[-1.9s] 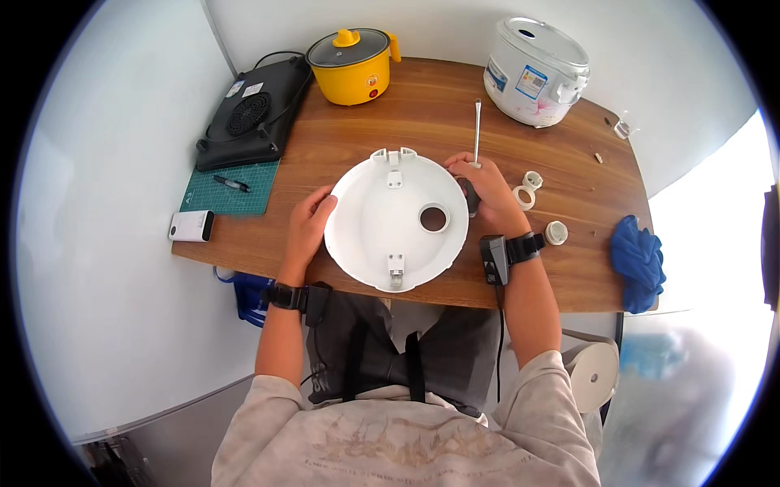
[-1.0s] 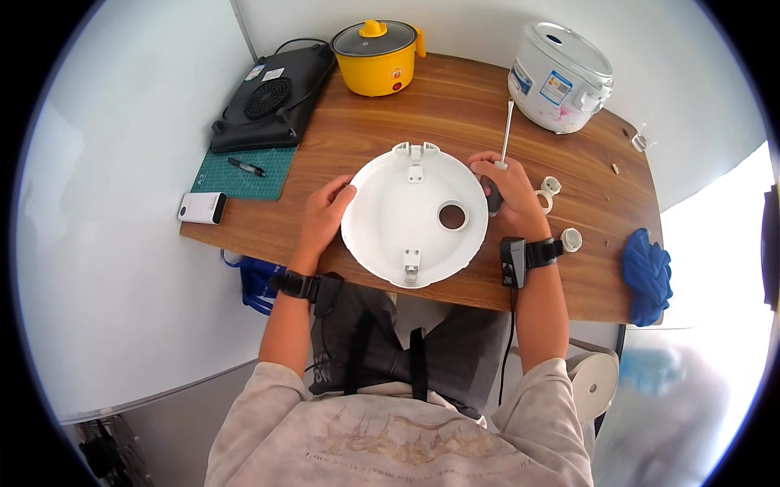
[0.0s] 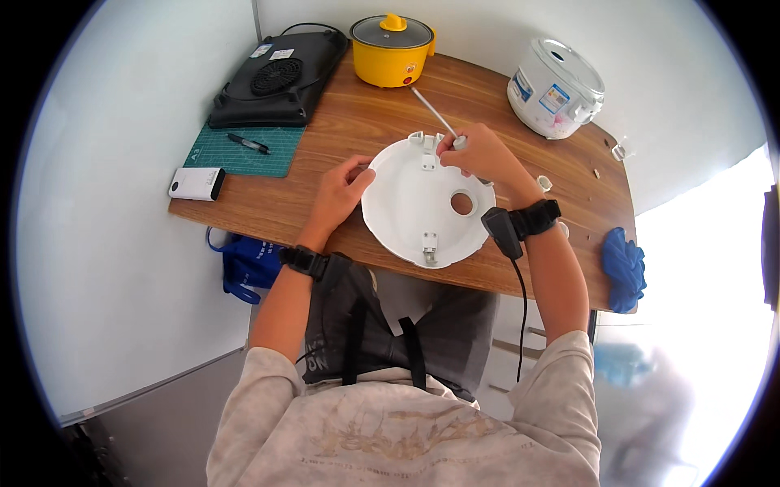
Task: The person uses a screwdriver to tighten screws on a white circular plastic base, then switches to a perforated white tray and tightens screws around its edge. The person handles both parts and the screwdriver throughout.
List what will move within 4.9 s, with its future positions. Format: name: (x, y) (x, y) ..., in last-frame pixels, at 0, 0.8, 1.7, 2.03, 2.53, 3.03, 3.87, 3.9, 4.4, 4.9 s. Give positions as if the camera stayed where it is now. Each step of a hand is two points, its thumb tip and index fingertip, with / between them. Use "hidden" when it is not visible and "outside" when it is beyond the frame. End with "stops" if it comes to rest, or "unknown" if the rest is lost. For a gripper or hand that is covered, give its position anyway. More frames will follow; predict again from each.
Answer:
white circular plastic base: (428, 202) (428, 200) (428, 202) (430, 203) (430, 203) (434, 203) (440, 213) (440, 213) (443, 217) (444, 219)
gray-handled screwdriver: (459, 142) (442, 148) (438, 150) (448, 151) (511, 184) (508, 217) stops
left hand: (372, 172)/(375, 164) (377, 176)/(378, 169) (378, 177)/(377, 168) (377, 176)/(377, 167) (374, 176)/(377, 162) (388, 172)/(391, 146) (414, 190)/(425, 173) (414, 193)/(424, 176) (415, 198)/(425, 178) (416, 201)/(426, 183)
right hand: (444, 159)/(445, 160) (425, 164)/(427, 165) (427, 166)/(429, 167) (434, 167)/(434, 165) (500, 198)/(494, 180) (499, 228)/(492, 205) (503, 227)/(497, 203) (503, 227)/(498, 203) (507, 226)/(501, 200) (507, 226)/(506, 213)

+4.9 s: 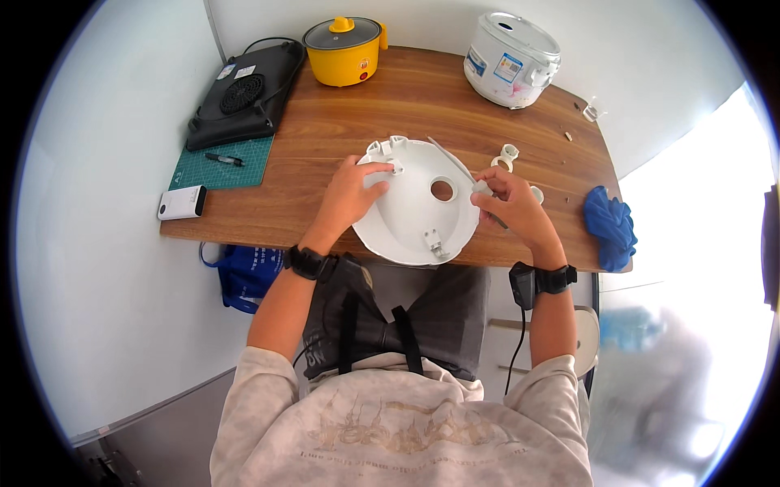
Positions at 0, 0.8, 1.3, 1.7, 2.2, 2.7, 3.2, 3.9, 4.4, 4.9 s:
gray-handled screwdriver: (479, 186) (457, 172) (452, 172) (454, 168) (483, 165) (488, 172) (489, 173) (482, 174) (481, 179) (474, 175)
small dark screw: hidden (397, 169) (398, 173) (410, 170) (434, 164) (438, 167) (426, 164) (403, 162) (409, 163) hidden
left hand: (384, 188)/(391, 169) (386, 190)/(392, 170) (389, 191)/(393, 170) (390, 189)/(395, 171) (388, 189)/(391, 170) (386, 189)/(389, 170) (384, 178)/(382, 155) (397, 171)/(391, 164) (406, 168)/(404, 163) (407, 173)/(403, 170)
right hand: (473, 197)/(472, 184) (472, 184)/(466, 166) (469, 183)/(459, 165) (475, 177)/(461, 164) (494, 179)/(490, 159) (502, 184)/(497, 167) (502, 184)/(499, 165) (496, 185)/(492, 167) (492, 188)/(489, 173) (481, 183)/(479, 174)

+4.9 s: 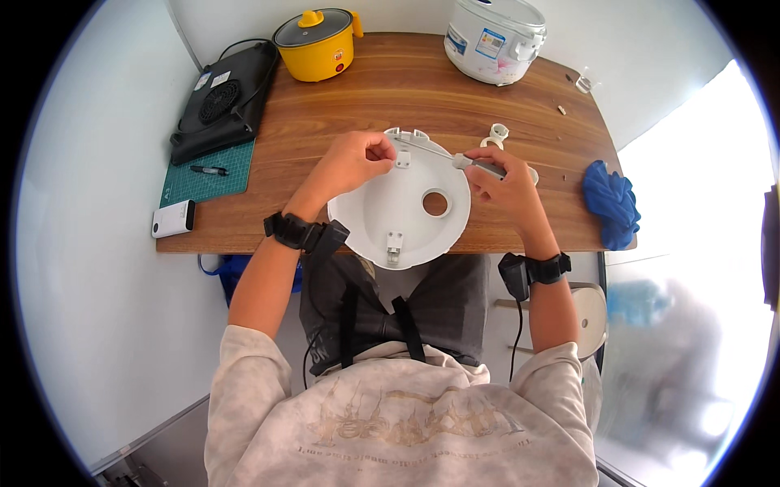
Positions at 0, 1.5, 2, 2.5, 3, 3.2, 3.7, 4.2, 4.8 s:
left hand: (391, 164)/(387, 162) (399, 179)/(403, 173) (404, 172)/(403, 166) (394, 165)/(392, 164) stops

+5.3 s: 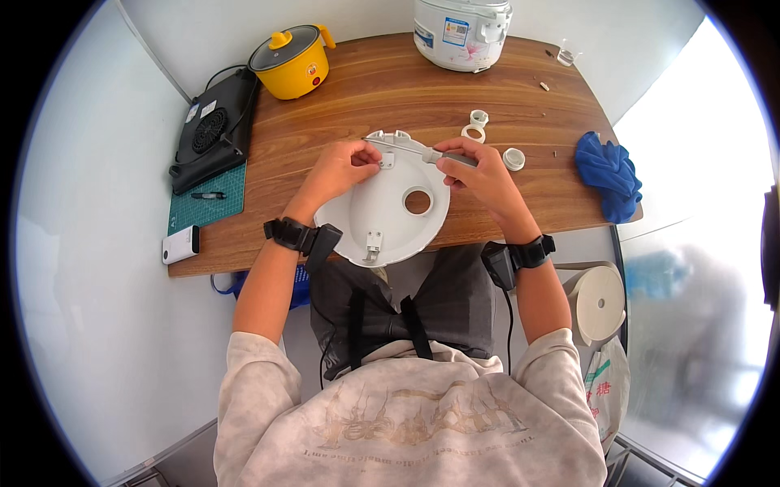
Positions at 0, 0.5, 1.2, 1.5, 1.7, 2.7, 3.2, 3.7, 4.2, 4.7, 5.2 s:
gray-handled screwdriver: (430, 155) (433, 156) (443, 167) (437, 169) (436, 174) (430, 177) (422, 176) (411, 168) (398, 169) (396, 169) (384, 154)
small dark screw: hidden hidden (370, 159) (372, 163) (372, 169) (371, 174) (366, 177) stops
left hand: (376, 167)/(376, 162) (343, 143)/(338, 136) (357, 177)/(351, 159) (361, 180)/(350, 159) (364, 179)/(349, 162) (368, 176)/(351, 162) (367, 176)/(349, 162) (368, 178)/(351, 163) stops
right hand: (440, 163)/(436, 154) (443, 163)/(439, 154) (457, 178)/(450, 161) (454, 183)/(446, 165) (454, 186)/(444, 167) (446, 193)/(431, 174) (443, 190)/(426, 174) (435, 184)/(418, 167) (421, 173)/(413, 161) (422, 174)/(407, 163) (390, 147)/(386, 132)

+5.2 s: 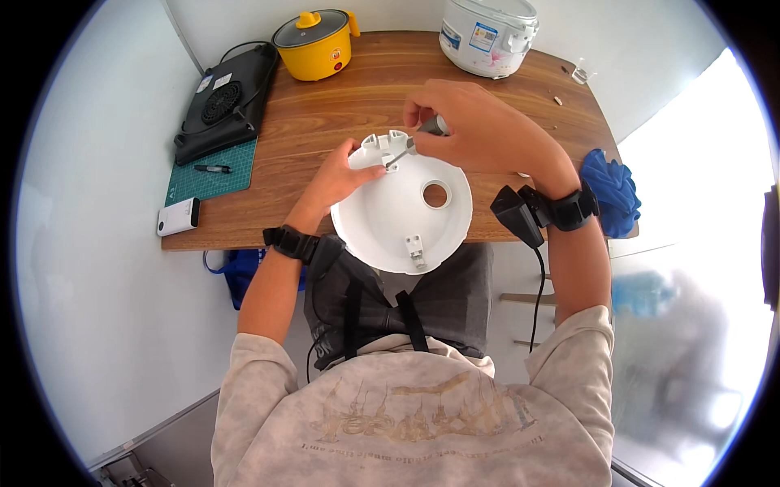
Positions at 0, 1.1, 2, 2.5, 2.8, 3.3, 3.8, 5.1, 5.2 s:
white circular plastic base: (401, 203) (396, 189) (371, 172) (369, 173) (371, 173) (370, 174) (369, 174) (379, 179) (380, 179)
gray-handled screwdriver: (413, 144) (411, 141) (415, 211) (410, 211) (414, 209) (413, 209) (408, 208) (468, 163) (467, 164)
small dark screw: (388, 167) (360, 162) (334, 169) (332, 169) (334, 170) (333, 169) (331, 168) hidden hidden
left hand: (385, 170)/(369, 154) (349, 168)/(351, 151) (336, 173)/(322, 156) (332, 171)/(319, 156) (334, 172)/(321, 157) (336, 171)/(321, 155) (338, 172)/(320, 155) (341, 170)/(336, 158) (341, 170)/(337, 158)
right hand: (421, 137)/(418, 123) (433, 146)/(438, 124) (434, 232)/(426, 213) (429, 234)/(423, 213) (436, 232)/(432, 210) (431, 232)/(429, 209) (421, 231)/(424, 207) (475, 171)/(482, 162) (475, 172)/(481, 162)

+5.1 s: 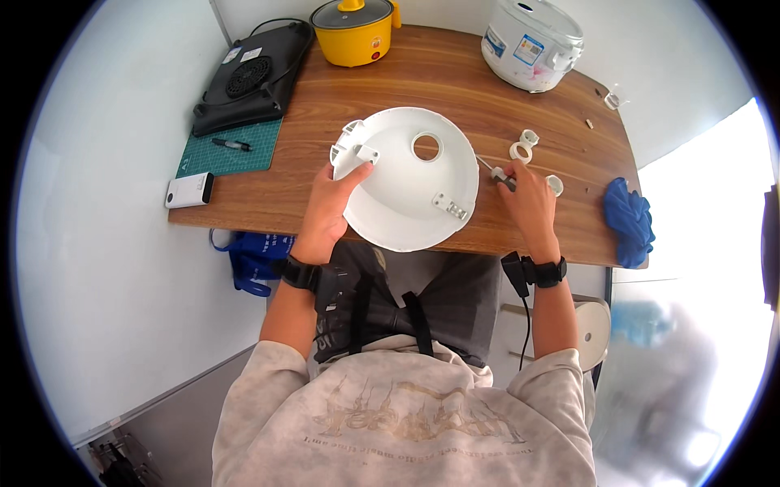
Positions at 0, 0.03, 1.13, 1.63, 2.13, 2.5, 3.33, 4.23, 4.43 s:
left hand: (370, 164)/(365, 150) (371, 164)/(366, 151) (383, 179)/(376, 159) (385, 180)/(378, 160) (383, 181)/(377, 161) (384, 183)/(376, 159) (382, 186)/(377, 160) (374, 179)/(375, 164) (372, 176)/(376, 164)
right hand: (503, 184)/(511, 176) (502, 184)/(510, 175) (394, 172)/(393, 170) (391, 172)/(392, 169) (391, 174)/(391, 166) (385, 172)/(388, 166) (388, 175)/(392, 168) (509, 188)/(512, 170) (505, 192)/(509, 174)

